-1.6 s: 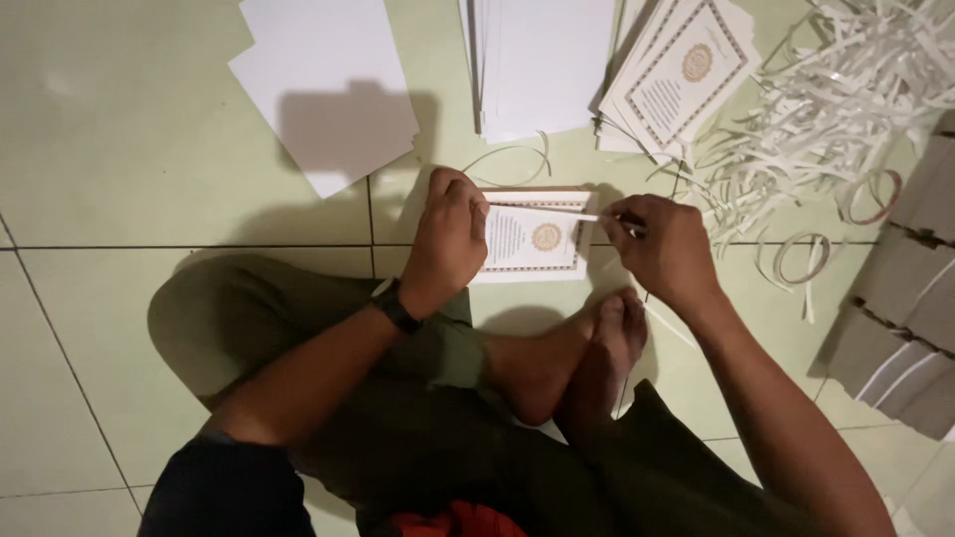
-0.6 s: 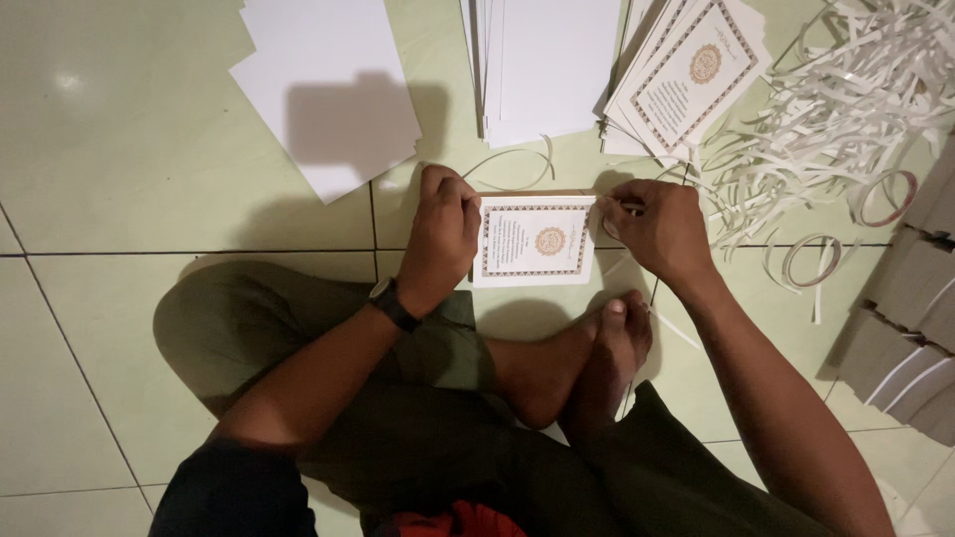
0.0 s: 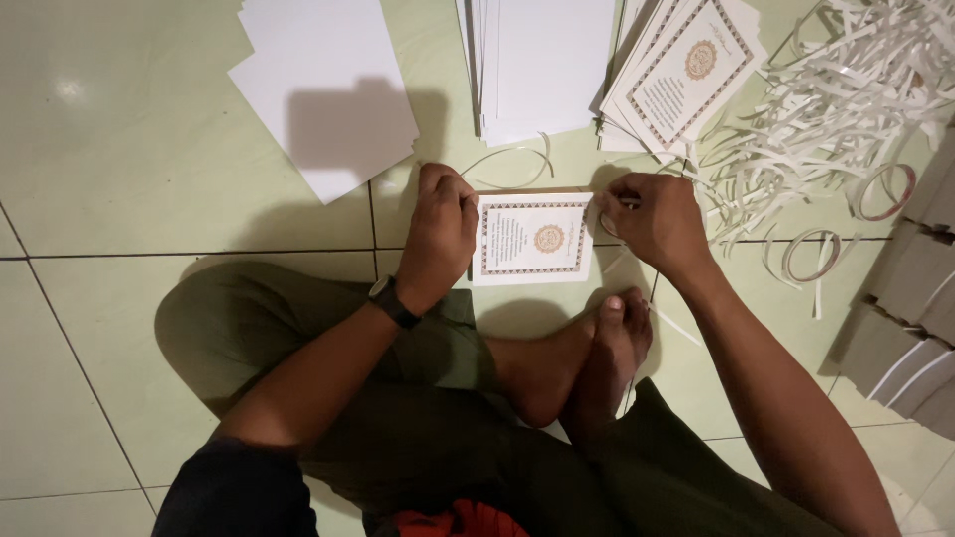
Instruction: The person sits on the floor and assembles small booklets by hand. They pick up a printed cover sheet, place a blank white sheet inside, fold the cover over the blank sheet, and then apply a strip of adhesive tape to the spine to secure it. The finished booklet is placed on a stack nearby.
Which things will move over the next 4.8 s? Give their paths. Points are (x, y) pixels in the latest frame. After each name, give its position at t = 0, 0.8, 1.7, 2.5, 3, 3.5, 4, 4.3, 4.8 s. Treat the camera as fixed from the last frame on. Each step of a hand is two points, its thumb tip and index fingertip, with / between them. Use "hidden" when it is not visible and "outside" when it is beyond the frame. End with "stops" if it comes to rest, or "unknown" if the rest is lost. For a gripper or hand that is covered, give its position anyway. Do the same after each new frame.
thin roll of double-sided tape: (613, 216) (611, 209) (599, 200) hidden hidden (642, 238) (658, 291) (672, 298) (684, 238)
left hand: (468, 196)/(465, 208) (432, 177)/(440, 189) (512, 198)/(504, 197) (598, 195)/(599, 203) (599, 195)/(601, 199) (663, 245)/(676, 234) (721, 318)/(744, 276) (719, 322)/(747, 256) (471, 211)/(462, 210)
right hand: (605, 195)/(607, 192) (602, 197)/(605, 190) (605, 197)/(608, 194) (612, 206)/(610, 200) (604, 206)/(610, 198) (688, 219)/(680, 210) (721, 292)/(700, 280) (736, 320)/(735, 250) (625, 244)/(628, 224)

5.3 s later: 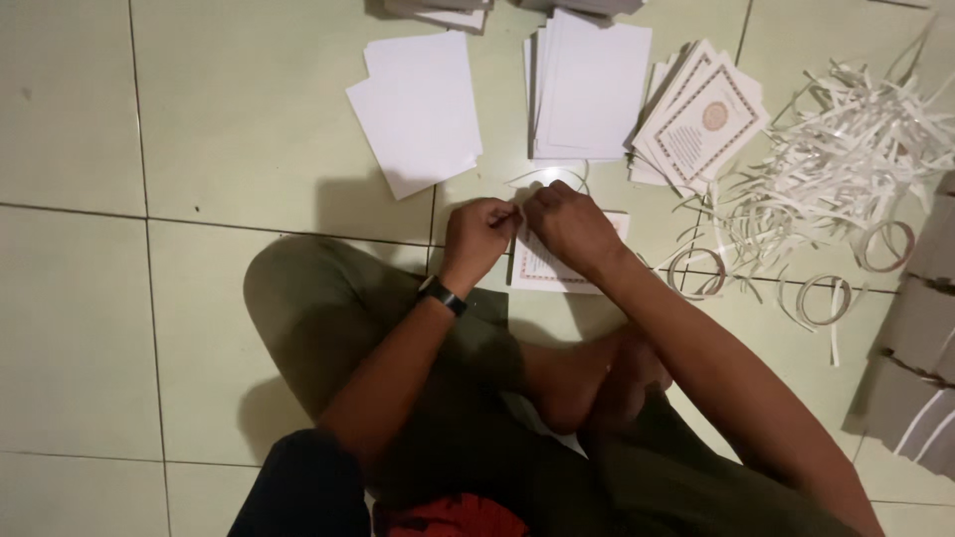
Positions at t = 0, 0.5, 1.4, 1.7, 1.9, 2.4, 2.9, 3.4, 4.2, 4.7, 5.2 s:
folded white sheet with ornate gold inside: (595, 84) (595, 84) (595, 84) (595, 84) (595, 84) (589, 86) (597, 91) (650, 331) (575, 284) (587, 290) (614, 309)
left hand: (518, 215)/(515, 209) (504, 219)/(509, 219) (510, 222)/(517, 212) (518, 196)/(523, 188) (580, 145)/(588, 134) (591, 169)/(626, 72) (557, 134)/(568, 139) (667, 367)/(677, 365) (543, 250)/(532, 242) (570, 279)/(551, 202) (602, 358)/(605, 330)
right hand: (532, 219)/(539, 216) (527, 216)/(534, 218) (655, 190)/(657, 180) (830, 252)/(825, 248) (837, 266)/(836, 289) (823, 275)/(813, 268) (818, 272)/(815, 267) (680, 313)/(681, 267) (631, 281)/(634, 281) (634, 281)/(650, 291) (654, 302)/(648, 290)

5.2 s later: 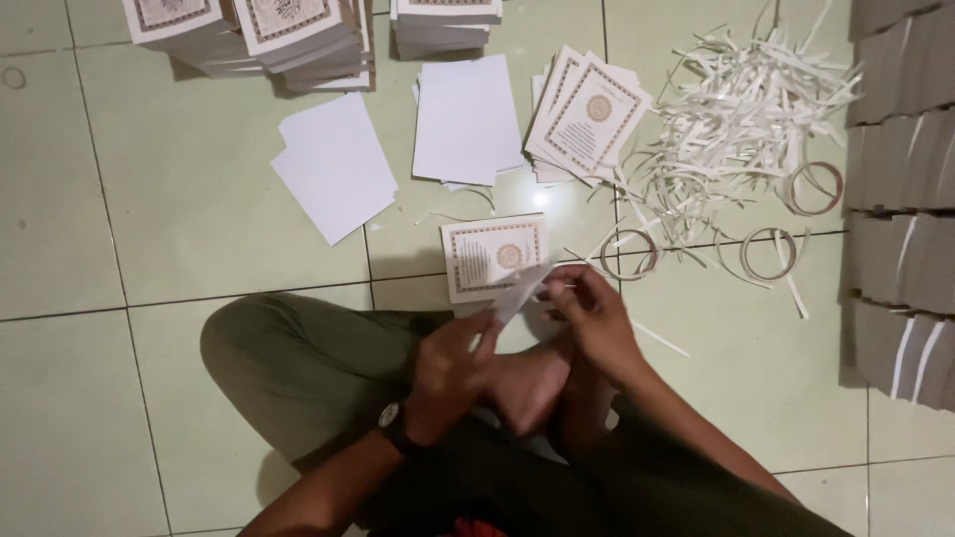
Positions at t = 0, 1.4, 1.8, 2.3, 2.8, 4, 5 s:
folded white sheet with ornate gold inside: (516, 297) (499, 290) (502, 290) (490, 292) (492, 329) (494, 260) (493, 248)
left hand: (501, 342)/(499, 316) (408, 259)/(411, 253) (415, 258)/(409, 243) (420, 259)/(415, 244) (461, 326)/(438, 306) (444, 242)/(440, 233) (445, 233)/(441, 232)
right hand: (552, 283)/(552, 274) (586, 288)/(594, 266) (598, 288)/(604, 260) (570, 301)/(586, 269) (538, 355)/(537, 301) (542, 236)/(550, 225) (542, 228)/(551, 221)

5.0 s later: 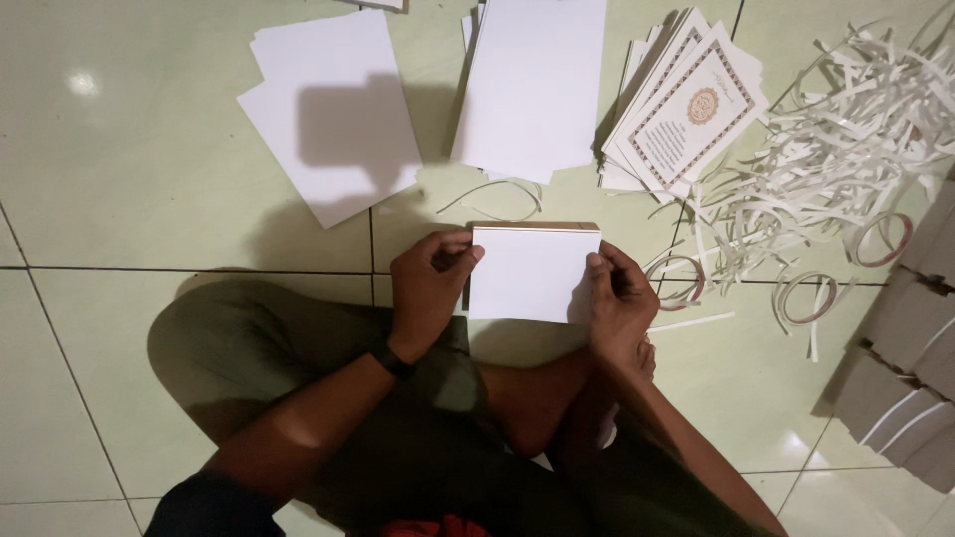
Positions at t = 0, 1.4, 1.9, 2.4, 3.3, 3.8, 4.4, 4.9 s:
thick booklet with gold medallion page: (536, 227) (536, 227) (536, 227) (536, 227) (517, 256) (519, 263) (565, 307) (575, 307)
folded white sheet with ornate gold inside: (534, 274) (535, 275) (534, 275) (533, 275) (531, 276) (538, 297) (600, 364) hidden
left hand: (478, 246)/(469, 237) (477, 244)/(469, 236) (478, 245)/(469, 236) (479, 245)/(455, 221) (489, 222)/(466, 218) (491, 275)/(448, 246) (558, 344)/(561, 325) (568, 350)/(590, 303)
right hand: (596, 257)/(605, 247) (596, 250)/(602, 246) (594, 252)/(599, 246) (592, 255)/(603, 247) (577, 225)/(583, 228) (589, 296)/(611, 260) (643, 382)/(702, 325) (628, 376)/(669, 319)

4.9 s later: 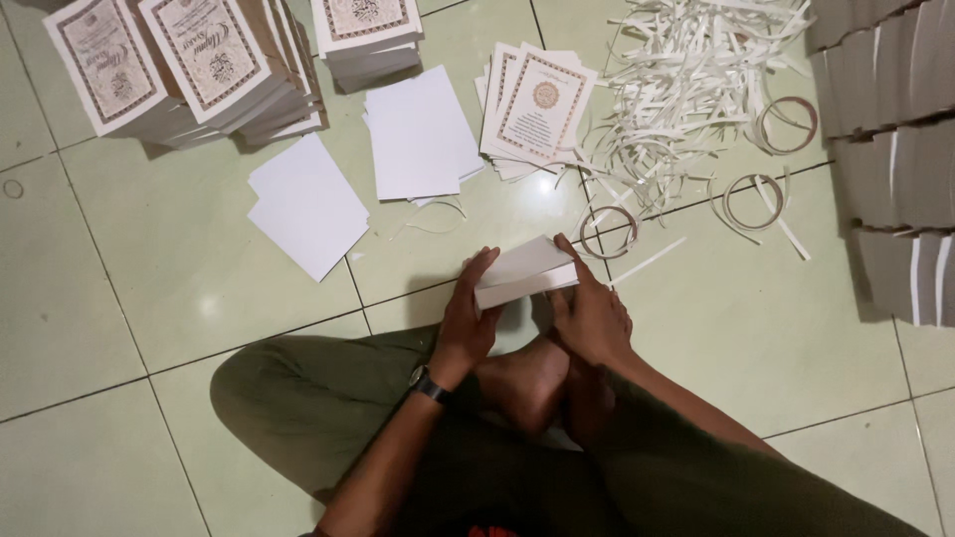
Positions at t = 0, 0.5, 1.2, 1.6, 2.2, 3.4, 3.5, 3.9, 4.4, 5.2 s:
thick booklet with gold medallion page: (525, 277) (525, 280) (836, 268) outside outside hidden hidden hidden hidden hidden
folded white sheet with ornate gold inside: hidden hidden (848, 274) outside outside hidden hidden hidden hidden hidden
thick booklet with bordered calligraphy title page: hidden hidden hidden hidden hidden outside outside outside (422, 102) (479, 346)
left hand: (501, 295)/(496, 248) (499, 303)/(496, 270) (816, 280)/(788, 225) outside outside (389, 215)/(375, 242) (382, 211)/(367, 236) (311, 186)/(313, 225) (305, 195)/(286, 187) (478, 347)/(469, 296)
right hand: (558, 300)/(566, 238) (573, 290)/(574, 258) (869, 307)/(884, 297) outside outside (925, 107)/(940, 71) (701, 74)/(730, 28) (392, 1)/(431, 5) (432, 127)/(472, 114) (505, 314)/(489, 303)

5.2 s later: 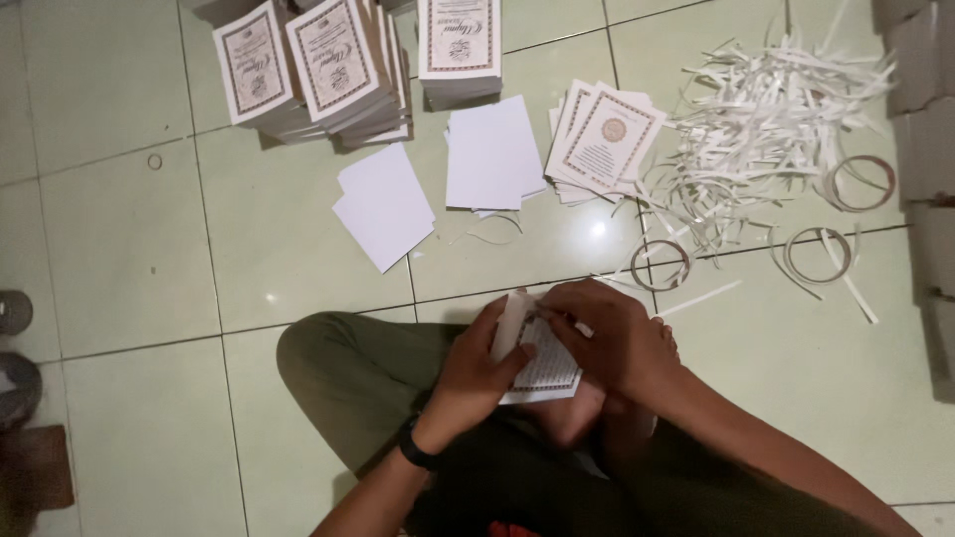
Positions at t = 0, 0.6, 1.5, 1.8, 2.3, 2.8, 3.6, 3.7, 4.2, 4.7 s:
thick booklet with bordered calligraphy title page: (527, 346) (541, 340) (541, 324) (541, 315) (541, 300) (540, 308) (532, 288) (532, 285) (527, 282) (516, 285)
left hand: (527, 345)/(524, 298) (544, 346)/(530, 283) (552, 339)/(526, 276) (552, 332)/(523, 272) (561, 321)/(529, 262) (543, 322)/(519, 264) (506, 265)/(491, 255) (505, 265)/(491, 253) (492, 259)/(481, 252) (481, 264)/(474, 255)
right hand: (556, 317)/(543, 305) (563, 313)/(555, 298) (571, 302)/(561, 293) (565, 298)/(559, 292) (567, 292)/(558, 291) (571, 291)/(569, 291) (771, 214)/(778, 204) (748, 186)/(756, 173) (481, 203)/(467, 155) (426, 238)/(411, 219)

